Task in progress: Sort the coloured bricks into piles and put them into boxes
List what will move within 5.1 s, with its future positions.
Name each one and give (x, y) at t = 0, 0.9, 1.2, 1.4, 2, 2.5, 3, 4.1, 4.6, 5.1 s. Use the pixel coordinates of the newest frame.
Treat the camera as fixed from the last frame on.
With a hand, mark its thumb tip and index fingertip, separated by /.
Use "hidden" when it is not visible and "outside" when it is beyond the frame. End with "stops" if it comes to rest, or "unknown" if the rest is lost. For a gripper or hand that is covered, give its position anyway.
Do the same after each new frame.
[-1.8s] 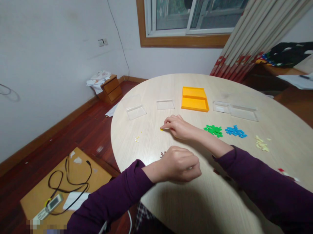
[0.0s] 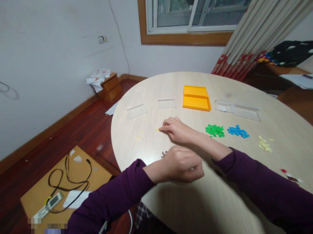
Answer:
small yellow brick: hidden hidden hidden (183, 138) (183, 138) (178, 136) (185, 151) hidden hidden hidden
left hand: (197, 163)/(190, 170) (180, 142)/(172, 156) (176, 137)/(168, 151) (173, 135)/(165, 148) (194, 157)/(185, 170) (194, 158)/(185, 170) (180, 140)/(170, 153) (154, 123)/(150, 137) stops
right hand: (165, 130)/(159, 133) (167, 138)/(163, 136) (172, 141)/(169, 142) (187, 152)/(179, 151) (195, 153)/(190, 156) (183, 139)/(177, 139) (188, 147)/(181, 147) (171, 162)/(166, 151) (172, 158)/(165, 153) (160, 185)/(159, 156)

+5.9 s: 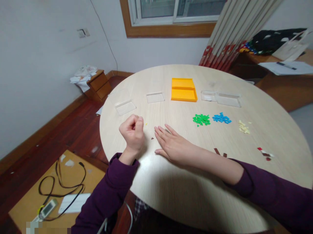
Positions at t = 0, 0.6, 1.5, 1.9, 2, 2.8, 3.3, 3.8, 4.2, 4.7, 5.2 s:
flat brown brick: (206, 157) (206, 157) (206, 157) (206, 157) (206, 157) (206, 157) (205, 157) (216, 157) stops
left hand: (140, 117)/(137, 132) (141, 117)/(138, 131) (155, 116)/(146, 127) (155, 118)/(147, 128) (155, 118)/(147, 129) (160, 122)/(152, 133) (196, 140)/(187, 151) (191, 136)/(181, 147) (191, 136)/(181, 148) (196, 142)/(186, 155) (220, 197)/(204, 193)
right hand: (153, 151)/(153, 134) (157, 142)/(155, 137) (187, 135)/(179, 136) (182, 142)/(173, 146) (187, 148)/(176, 151) (234, 154)/(212, 152) (224, 167)/(204, 157) (248, 176)/(231, 172) (247, 173)/(234, 171) (223, 139)/(207, 132) (207, 135)/(193, 132)

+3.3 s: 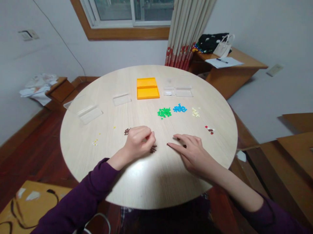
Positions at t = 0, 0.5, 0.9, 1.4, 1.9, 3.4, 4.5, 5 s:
flat brown brick: (168, 144) (177, 142) stops
small green brick: (162, 118) (162, 118) (162, 118) (162, 118) (159, 122) (135, 130) stops
left hand: (152, 132)/(146, 144) (149, 130)/(140, 142) (148, 130)/(140, 142) (152, 134)/(145, 147) (177, 174)/(166, 176) (187, 191)/(178, 184) (152, 131)/(153, 130) (152, 122)/(156, 115)
right hand: (183, 149)/(169, 145) (198, 150)/(188, 151) (198, 148)/(190, 150) (180, 126)/(169, 123) (169, 125)/(159, 125) (176, 119)/(166, 119) (173, 118)/(163, 116) (170, 120)/(161, 120)

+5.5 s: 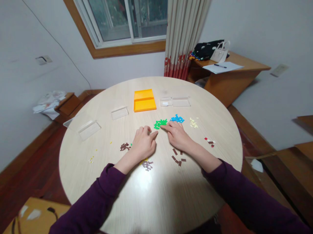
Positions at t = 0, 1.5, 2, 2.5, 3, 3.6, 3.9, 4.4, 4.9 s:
small green brick: hidden hidden hidden hidden hidden hidden hidden (155, 131) (152, 142)
left hand: (152, 140)/(157, 133) (143, 134)/(145, 133) (148, 139)/(153, 131) (147, 138)/(153, 130) (148, 139)/(153, 135) (147, 140)/(153, 133) (147, 140)/(154, 133) (146, 144)/(153, 144) (141, 145)/(152, 150)
right hand: (169, 130)/(158, 128) (163, 132)/(152, 130) (164, 132)/(153, 129) (163, 132)/(152, 131) (165, 131)/(156, 131) (166, 132)/(155, 130) (165, 132)/(155, 130) (165, 134)/(154, 132) (162, 140)/(150, 144)

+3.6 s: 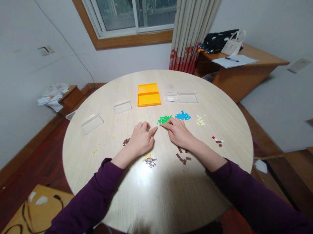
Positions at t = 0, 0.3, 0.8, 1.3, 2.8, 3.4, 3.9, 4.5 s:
small green brick: hidden hidden (159, 127) (155, 138) (153, 154) (153, 154) hidden hidden
small green brick: hidden hidden hidden (157, 123) (157, 123) (157, 123) (150, 137) (150, 138)
left hand: (151, 136)/(156, 129) (150, 136)/(158, 129) (149, 140)/(156, 140) (144, 141)/(155, 146) (142, 136)/(144, 136) (138, 134)/(140, 138) (137, 129)/(141, 130) (146, 138)/(152, 139)
right hand: (170, 129)/(159, 126) (170, 129)/(159, 126) (170, 130)/(158, 128) (166, 137)/(153, 140) (161, 150)/(150, 157) (165, 129)/(156, 127) (159, 136)/(150, 137) (171, 126)/(160, 121)

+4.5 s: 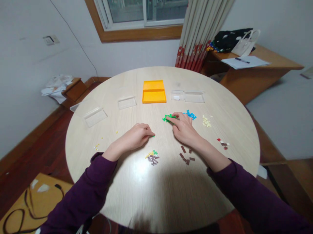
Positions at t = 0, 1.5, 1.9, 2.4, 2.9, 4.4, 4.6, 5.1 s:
small green brick: (154, 136) (154, 144) (154, 144) hidden hidden hidden hidden hidden
left hand: (149, 135)/(155, 137) (147, 139)/(153, 146) (148, 138)/(156, 143) (148, 141)/(155, 149) (148, 137)/(154, 143) (147, 137)/(153, 143) (147, 138)/(153, 145) (146, 136)/(152, 142)
right hand: (175, 125)/(165, 119) (213, 143)/(202, 142) (220, 140)/(216, 142) (183, 125)/(176, 125) (178, 128)/(170, 129) (220, 143)/(210, 145) (216, 139)/(204, 139) (173, 139)/(167, 139)

